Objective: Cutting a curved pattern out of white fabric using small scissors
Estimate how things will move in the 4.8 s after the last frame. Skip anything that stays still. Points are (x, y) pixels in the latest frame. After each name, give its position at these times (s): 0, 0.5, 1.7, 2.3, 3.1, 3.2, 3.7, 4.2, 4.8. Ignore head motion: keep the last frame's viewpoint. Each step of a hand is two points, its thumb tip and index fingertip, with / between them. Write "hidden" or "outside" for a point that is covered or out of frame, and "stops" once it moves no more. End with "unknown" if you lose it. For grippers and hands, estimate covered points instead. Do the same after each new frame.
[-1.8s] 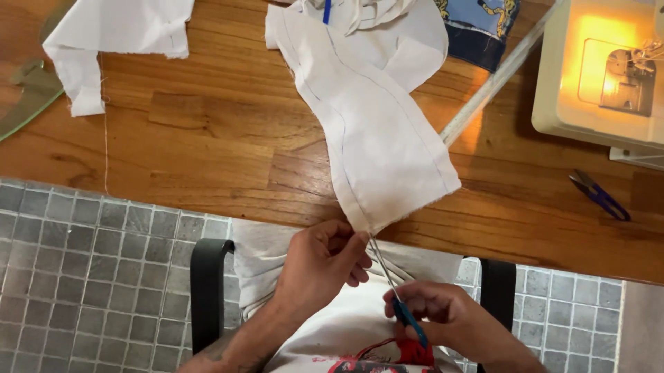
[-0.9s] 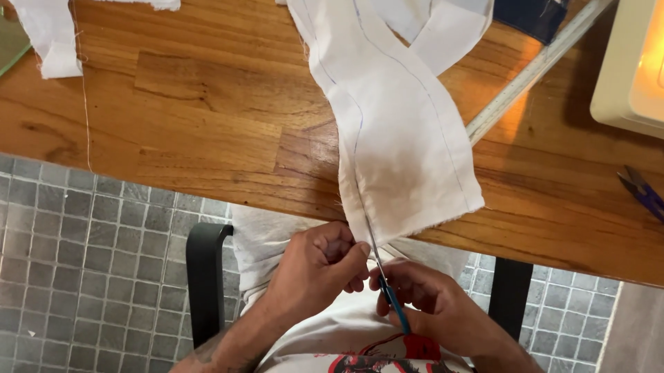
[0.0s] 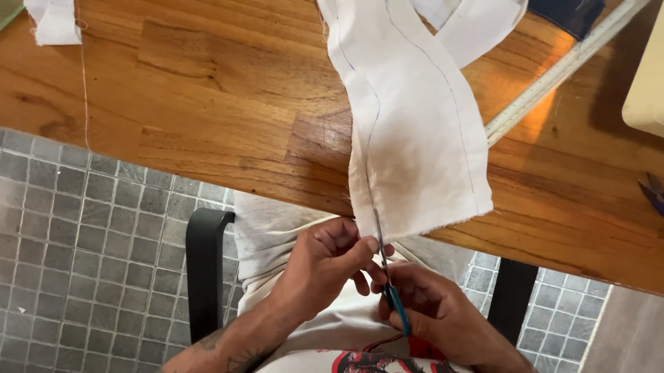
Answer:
white fabric piece with blue curved outline: (410, 104) (408, 105) (400, 106) (398, 110) (398, 118) (399, 118) (397, 118) (390, 124) (389, 124)
left hand: (376, 239)/(375, 254) (376, 243)/(377, 257) (365, 235)/(357, 255) (365, 238)/(364, 248) (362, 229)/(362, 246) (364, 230)/(361, 247) (368, 238)/(362, 257) (364, 229)/(364, 248) (368, 235)/(352, 261)
right hand: (391, 316)/(378, 276) (385, 312)/(371, 278) (382, 303)/(367, 273) (384, 303)/(369, 278) (381, 304)/(368, 278) (382, 304)/(370, 280) (385, 306)/(378, 281) (390, 311)/(381, 293) (388, 306)/(380, 290)

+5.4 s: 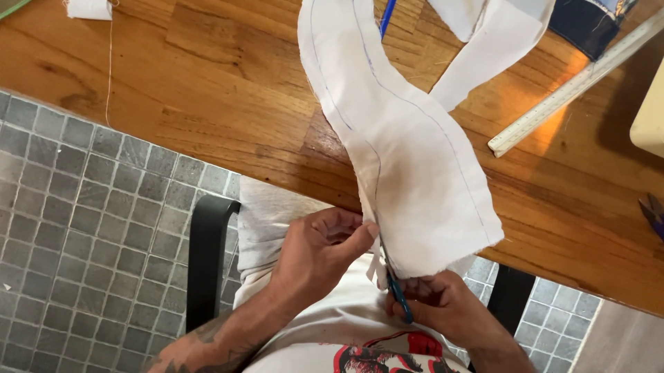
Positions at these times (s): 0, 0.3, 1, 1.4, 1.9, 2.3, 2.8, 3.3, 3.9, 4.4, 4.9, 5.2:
white fabric piece with blue curved outline: (399, 133) (397, 134) (394, 134) (392, 139) (400, 151) (399, 152) (398, 155) (395, 171) (391, 171) (386, 173) (379, 176) (374, 181)
small teal-handled scissors: (389, 269) (389, 271) (385, 266) (386, 267) (396, 273) (396, 272) (392, 265) (410, 280) (403, 273) (400, 269) stops
left hand: (375, 228)/(374, 231) (373, 231)/(368, 249) (370, 233)/(368, 243) (372, 238)/(365, 249) (383, 232)/(386, 238) (384, 229)/(387, 238) (383, 236)/(384, 248) (400, 237)/(395, 255) (392, 237)/(389, 259) (390, 240)/(382, 262) (384, 245)/(368, 263) (382, 247)/(367, 262)
right hand: (393, 306)/(385, 290) (387, 308)/(375, 275) (384, 299)/(377, 279) (383, 299)/(374, 269) (399, 311)/(387, 282) (398, 305)/(384, 281) (392, 302)/(382, 277) (411, 322)/(399, 286) (405, 310)/(395, 276) (402, 310)/(389, 271) (399, 311)/(387, 275) (399, 313)/(387, 286)

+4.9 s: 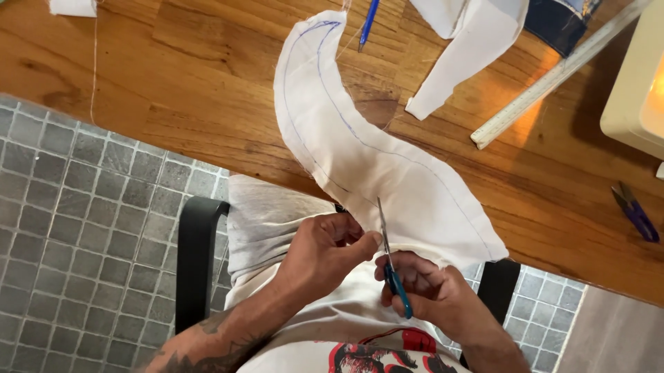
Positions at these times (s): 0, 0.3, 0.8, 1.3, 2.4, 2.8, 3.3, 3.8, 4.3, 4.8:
white fabric piece with blue curved outline: (368, 169) (364, 174) (362, 175) (380, 174) (388, 178) (383, 176) (377, 173) stops
small teal-handled scissors: (389, 260) (388, 262) (392, 274) (390, 262) (383, 262) (381, 264) stops
left hand: (375, 236)/(360, 255) (373, 238)/(359, 254) (378, 230)/(372, 207) (380, 235)/(381, 194) (372, 236)/(357, 164) (368, 227)/(342, 176) (358, 224)/(322, 216) (359, 230)/(321, 224) (357, 230)/(319, 225) (355, 231)/(314, 228)
right hand: (391, 302)/(378, 267) (391, 303)/(379, 278) (390, 318)/(380, 286) (388, 304)/(375, 275) (391, 300)/(376, 263) (383, 303)/(374, 265) (387, 302)/(372, 257) (380, 303)/(369, 259) (375, 304)/(365, 262) (382, 301)/(369, 271)

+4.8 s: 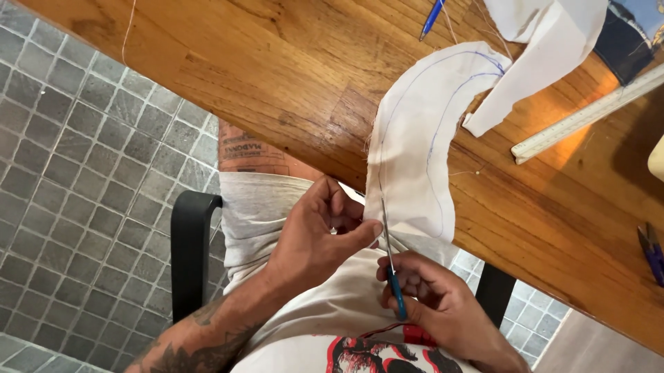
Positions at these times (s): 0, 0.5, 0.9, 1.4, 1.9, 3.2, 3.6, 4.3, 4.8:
white fabric piece with blue curved outline: (409, 171) (406, 172) (404, 175) (402, 174) (400, 175) (415, 184) (420, 184) stops
left hand: (376, 224)/(336, 214) (372, 233)/(330, 220) (375, 238)/(347, 221) (370, 214)/(360, 229) (368, 215)/(357, 231) (382, 206)/(372, 210) (380, 203)/(373, 220) stops
right hand: (390, 300)/(379, 267) (388, 298)/(376, 270) (387, 295)/(376, 268) (388, 292)/(376, 262) (384, 283)/(370, 253) (392, 295)/(375, 269) (387, 292)/(372, 266) (380, 295)/(370, 263) (379, 293)/(370, 262)

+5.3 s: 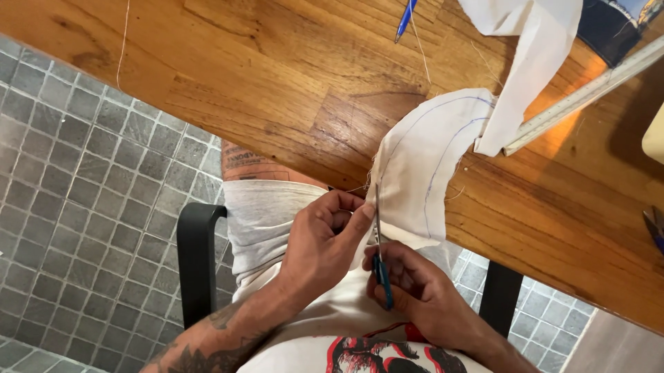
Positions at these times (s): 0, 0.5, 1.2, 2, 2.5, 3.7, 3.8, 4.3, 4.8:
white fabric piece with blue curved outline: (409, 186) (412, 186) (439, 190) (433, 178) (431, 187) (435, 184) (433, 183) (435, 184) (442, 185)
small teal-handled scissors: (379, 249) (379, 246) (406, 279) (412, 264) (400, 264) (397, 258) stops
left hand: (371, 207)/(365, 222) (376, 214)/(368, 229) (409, 202)/(421, 197) (408, 231)/(423, 175) (395, 242)/(420, 183) (402, 246)/(420, 164) (398, 245)/(419, 163) (402, 251)/(414, 160) (410, 237)/(414, 149)
right hand: (376, 290)/(367, 254) (377, 284)/(369, 248) (409, 318)/(394, 290) (412, 301)/(399, 274) (403, 309)/(387, 275) (402, 299)/(385, 268) (395, 300)/(383, 271) (396, 299)/(383, 255) (392, 294)/(384, 265)

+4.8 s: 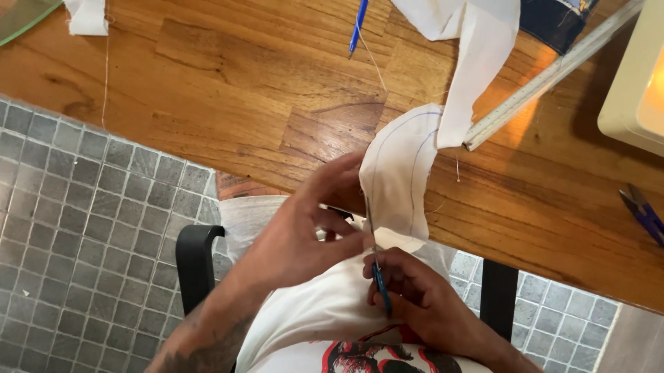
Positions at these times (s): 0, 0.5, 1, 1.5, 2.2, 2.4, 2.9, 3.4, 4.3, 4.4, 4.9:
left hand: (373, 239)/(367, 156) (356, 220)/(362, 222) (358, 223)/(361, 230) (363, 231)/(366, 237) (363, 230)/(362, 245) (362, 232)/(359, 241) (366, 220)/(361, 239) (364, 219)/(357, 235) (364, 228)/(348, 246) (365, 228)/(349, 245) (365, 231)/(358, 247)
right hand: (374, 297)/(366, 269) (377, 292)/(364, 269) (372, 296)/(360, 251) (376, 295)/(364, 261) (377, 297)/(369, 264) (378, 298)/(369, 268) (376, 300)/(367, 264) (378, 299)/(369, 260) (374, 293)/(363, 256) stops

